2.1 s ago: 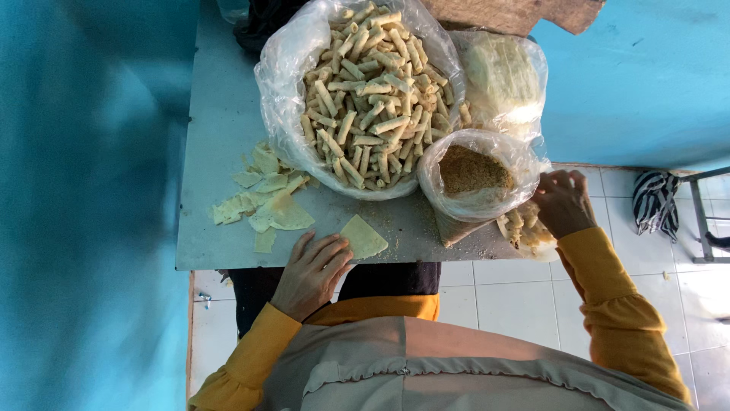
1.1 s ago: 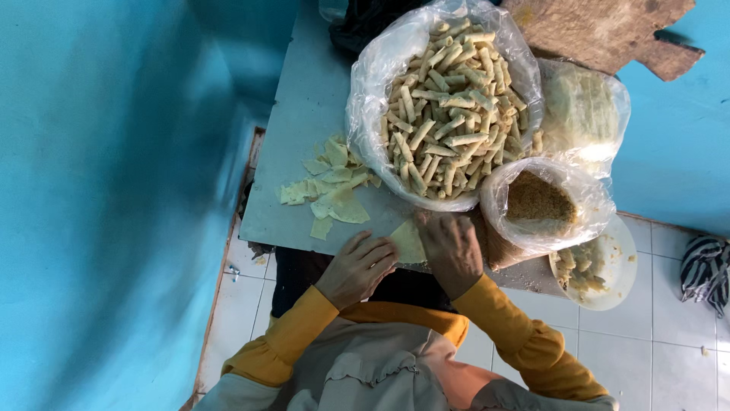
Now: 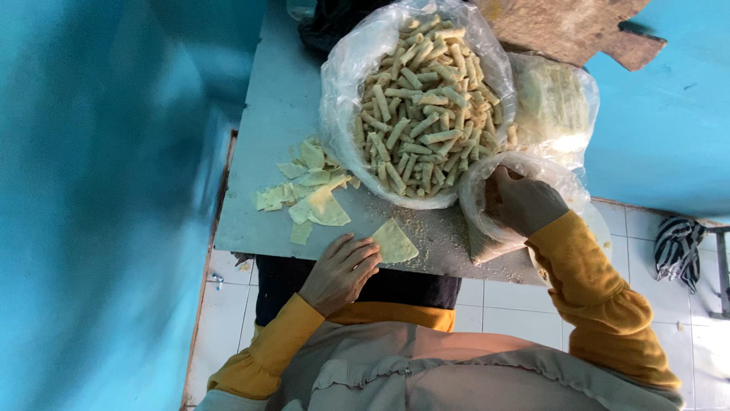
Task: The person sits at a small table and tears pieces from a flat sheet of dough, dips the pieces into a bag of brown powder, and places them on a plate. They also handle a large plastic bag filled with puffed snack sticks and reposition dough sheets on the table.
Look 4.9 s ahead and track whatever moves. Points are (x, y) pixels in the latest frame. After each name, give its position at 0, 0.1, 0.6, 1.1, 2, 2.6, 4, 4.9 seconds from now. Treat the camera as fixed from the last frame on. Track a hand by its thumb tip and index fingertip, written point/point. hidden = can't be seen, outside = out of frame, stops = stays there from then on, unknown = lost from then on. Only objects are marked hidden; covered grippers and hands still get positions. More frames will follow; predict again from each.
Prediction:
triangular dough wrapper: (394, 242) (394, 242) (385, 238) (374, 235) (386, 235) (380, 231) (392, 229) (385, 236)
left hand: (375, 272)/(378, 259) (375, 270)/(377, 258) (367, 251)/(361, 245) (360, 255)/(355, 249) (372, 265)/(383, 248) (378, 257)/(382, 248) (383, 248)/(385, 242) (375, 253)/(377, 235)
right hand: (494, 204)/(501, 175) (490, 202)/(497, 173) (514, 190)/(532, 166) (392, 258)/(381, 238) (413, 247)/(413, 218) (411, 247)/(422, 227) (397, 245)/(403, 224) (397, 244)/(392, 226)

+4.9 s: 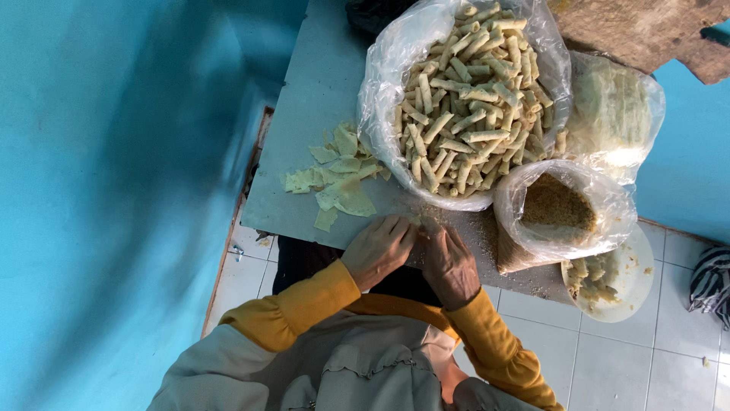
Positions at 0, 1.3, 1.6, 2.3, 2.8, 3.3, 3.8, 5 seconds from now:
triangular dough wrapper: (421, 234) (510, 163) hidden hidden hidden hidden hidden hidden
triangular dough wrapper: (354, 199) (397, 221) (396, 223) (390, 229) stops
left hand: (403, 246)/(408, 227) (401, 255)/(403, 234) (384, 261)/(387, 241) (377, 263)/(388, 243) (376, 264)/(386, 244) (377, 263)/(387, 244) (378, 258)/(386, 244) (366, 261)/(380, 241)
right hand: (427, 239)/(426, 221) (503, 183)/(508, 161) (426, 246)/(414, 224) (560, 317)/(579, 282) (549, 292)/(561, 270) (551, 290)/(563, 263) (461, 269)/(447, 247) (405, 234)/(389, 204)

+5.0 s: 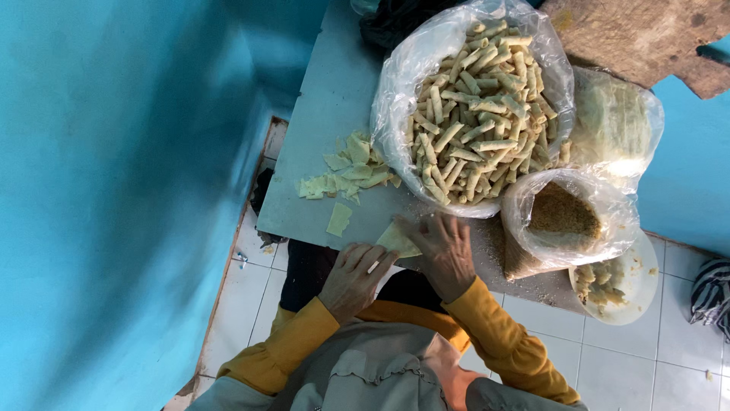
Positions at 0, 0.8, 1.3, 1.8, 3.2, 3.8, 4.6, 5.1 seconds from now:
left hand: (379, 272)/(393, 251) (377, 279)/(391, 264) (387, 256)/(384, 251) (377, 256)/(371, 253) (385, 269)/(392, 252) (385, 267)/(391, 252) (389, 264)/(393, 251) (391, 258)/(398, 239)
right hand: (418, 245)/(402, 215) (530, 217)/(528, 202) (560, 206)/(578, 191) (399, 263)/(392, 251) (429, 260)/(427, 244) (428, 258)/(428, 234) (410, 267)/(419, 230) (404, 244)/(415, 215)

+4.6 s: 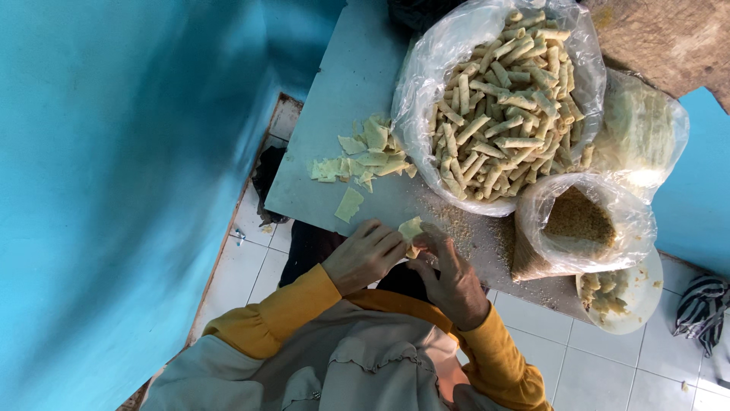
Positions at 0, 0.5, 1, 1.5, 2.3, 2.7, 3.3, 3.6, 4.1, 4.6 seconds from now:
triangular dough wrapper: (412, 234) (411, 229) (413, 228) (412, 227) (411, 241) (411, 247) (444, 196) hidden hidden hidden
left hand: (395, 256)/(401, 243) (398, 250)/(406, 232) (396, 240)/(401, 235) (394, 240)/(398, 232) (395, 267)/(398, 240) (419, 248)/(403, 211) (385, 204)/(390, 182) (385, 202)/(391, 181) (417, 220)/(423, 184) (397, 228)/(403, 202)
right hand: (417, 261)/(430, 225) (413, 237)/(429, 209) (419, 235)/(424, 200) (423, 235)/(424, 214) (424, 258)/(427, 237) (432, 259)/(430, 214) (438, 213)/(446, 193) (516, 154)/(551, 104) (535, 151)/(534, 130) outside/(701, 123)

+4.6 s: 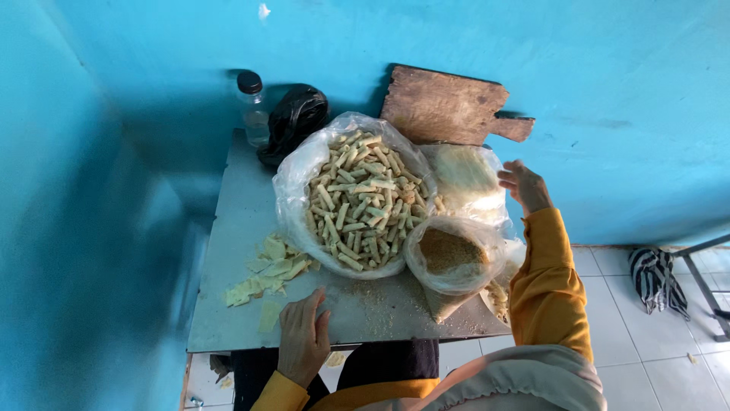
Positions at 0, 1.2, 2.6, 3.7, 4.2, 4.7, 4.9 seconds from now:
wooden cutting board: (445, 107) (445, 107) (445, 107) (444, 105) (449, 122) (475, 153) (369, 271)
left hand: (325, 313)/(321, 289) (324, 311)/(322, 294) (319, 309)/(320, 295) (324, 313)/(326, 304) (324, 315)/(327, 308) (288, 310)/(285, 286) (268, 347)/(262, 304)
right hand: (516, 154)/(498, 157) (578, 329)/(580, 314) (508, 198)/(516, 174) (486, 108)/(516, 82) (489, 124)/(517, 73) (517, 232)/(546, 208) (454, 290)/(452, 281)

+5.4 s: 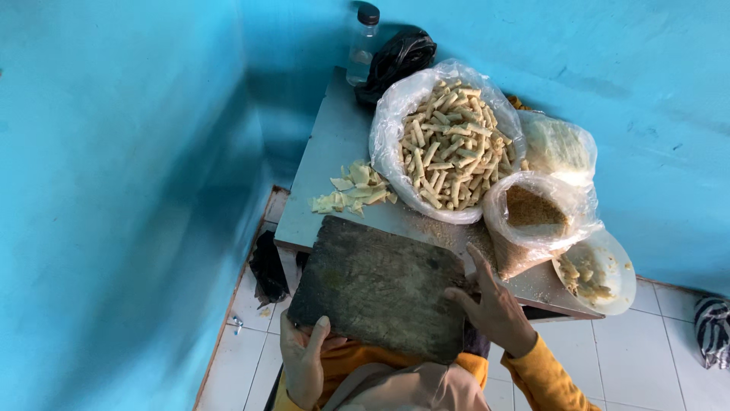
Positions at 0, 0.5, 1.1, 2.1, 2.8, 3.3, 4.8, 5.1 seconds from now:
wooden cutting board: (382, 288) (282, 293) (241, 291) (337, 278) (396, 257) (415, 229) stops
pile of dough scraps: (355, 190) (355, 190) (353, 178) (352, 165) stops
left hand: (323, 315)/(314, 306) (196, 344)/(179, 320) (168, 351)/(145, 330) (264, 310)/(251, 289) (302, 274)/(280, 274) (266, 243)/(241, 248) (613, 136)/(610, 127) (604, 157)/(634, 125)
right hand: (448, 295)/(472, 244) (401, 249)/(386, 234) (375, 195)/(361, 180) (404, 186)/(392, 158) (620, 192)/(628, 173) (574, 204)/(597, 174) (603, 184)/(591, 181) (592, 172)/(589, 157)

